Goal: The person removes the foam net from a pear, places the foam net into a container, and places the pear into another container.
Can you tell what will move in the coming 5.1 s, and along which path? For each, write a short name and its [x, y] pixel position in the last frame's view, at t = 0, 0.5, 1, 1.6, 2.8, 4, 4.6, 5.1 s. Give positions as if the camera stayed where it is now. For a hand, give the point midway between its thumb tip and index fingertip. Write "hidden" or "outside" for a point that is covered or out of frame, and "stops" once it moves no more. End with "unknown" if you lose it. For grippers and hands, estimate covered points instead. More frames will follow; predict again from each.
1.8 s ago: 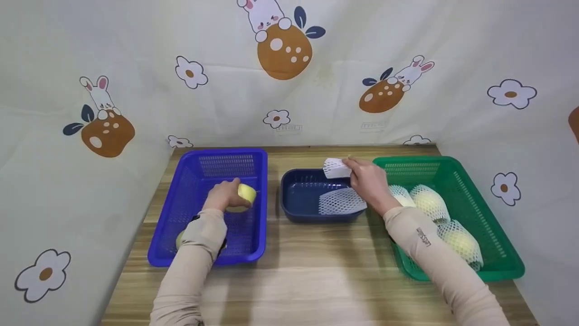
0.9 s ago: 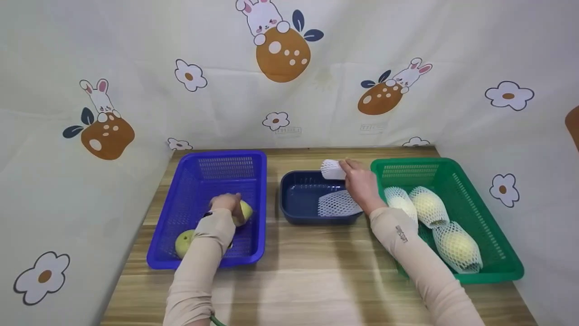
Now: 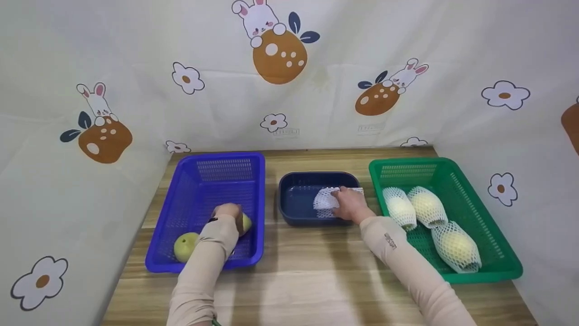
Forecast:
yellow pear: [240, 223] [240, 224] hidden hidden [224, 229] stops
yellow pear: [458, 247] [458, 247] [458, 247] hidden [451, 244] [451, 209] [359, 216] [332, 237]
white foam net: [456, 246] [456, 246] [456, 246] [456, 246] [449, 246] [451, 214] [356, 215] [328, 236]
left hand: [237, 225] [235, 230] [237, 218] [262, 192] [273, 208] stops
right hand: [329, 204] [325, 212] [329, 205] [384, 189] [443, 246] [444, 210] [353, 217] [327, 239]

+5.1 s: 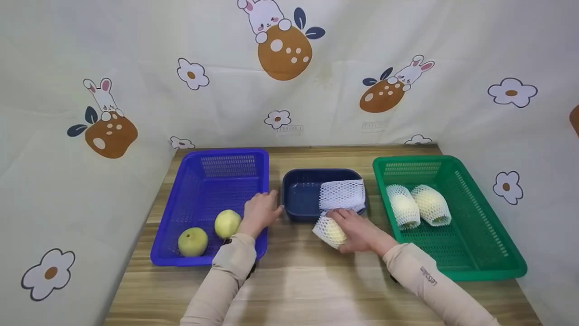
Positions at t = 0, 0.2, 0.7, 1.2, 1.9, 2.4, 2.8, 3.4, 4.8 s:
left hand: [276, 204] [276, 204] [277, 204] [294, 211] [314, 238] [321, 240] [316, 236] [313, 238] [322, 240]
right hand: [330, 235] [329, 236] [325, 240] [325, 242] [328, 243] [331, 246] [331, 247] [329, 247] [337, 245]

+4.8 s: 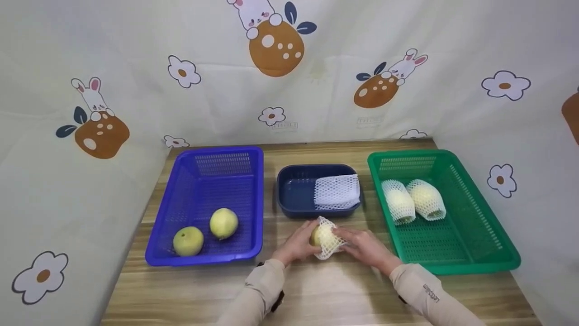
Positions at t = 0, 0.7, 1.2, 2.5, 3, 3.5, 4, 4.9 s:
yellow pear: [325, 237] [324, 238] [322, 239] [312, 237] [296, 227] [265, 206] [250, 196] [243, 199]
white foam net: [329, 238] [332, 242] [331, 242] [338, 238] [334, 231] [336, 214] [343, 188] [338, 161]
left hand: [317, 237] [319, 241] [317, 240] [309, 241] [293, 230] [264, 209] [247, 199] [240, 203]
right hand: [333, 242] [329, 238] [325, 243] [340, 235] [342, 226] [345, 210] [348, 189] [344, 156]

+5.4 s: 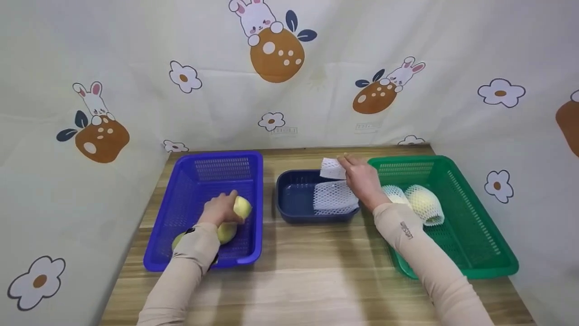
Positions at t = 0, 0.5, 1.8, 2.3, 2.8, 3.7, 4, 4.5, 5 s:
yellow pear: [239, 208] [240, 215] hidden hidden [240, 190] stops
white foam net: [333, 168] [332, 174] [340, 195] stops
left hand: [236, 210] [238, 217] [238, 204] [239, 202] [259, 195] [266, 200] stops
right hand: [340, 165] [339, 169] [328, 204] [328, 199] [344, 184] [389, 186] [392, 194] [385, 205] [384, 207]

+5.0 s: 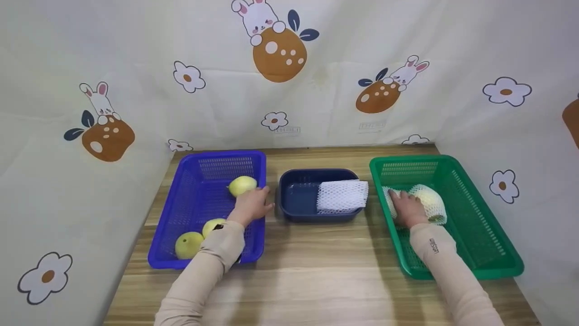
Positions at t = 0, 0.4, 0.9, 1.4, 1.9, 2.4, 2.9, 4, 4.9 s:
yellow pear: [394, 205] [393, 202] [401, 186] [371, 173] [331, 219] [312, 237] [317, 237] [324, 241] [325, 241]
white foam net: [393, 204] [392, 201] [399, 185] [368, 169] [325, 217] [308, 236] [313, 237] [320, 240] [325, 240]
left hand: [267, 203] [267, 202] [266, 203] [267, 203] [266, 204] [266, 204] [265, 205] [306, 235] [316, 240]
right hand: [387, 207] [389, 204] [398, 186] [369, 177] [328, 224] [314, 241] [318, 242] [322, 246] [328, 246]

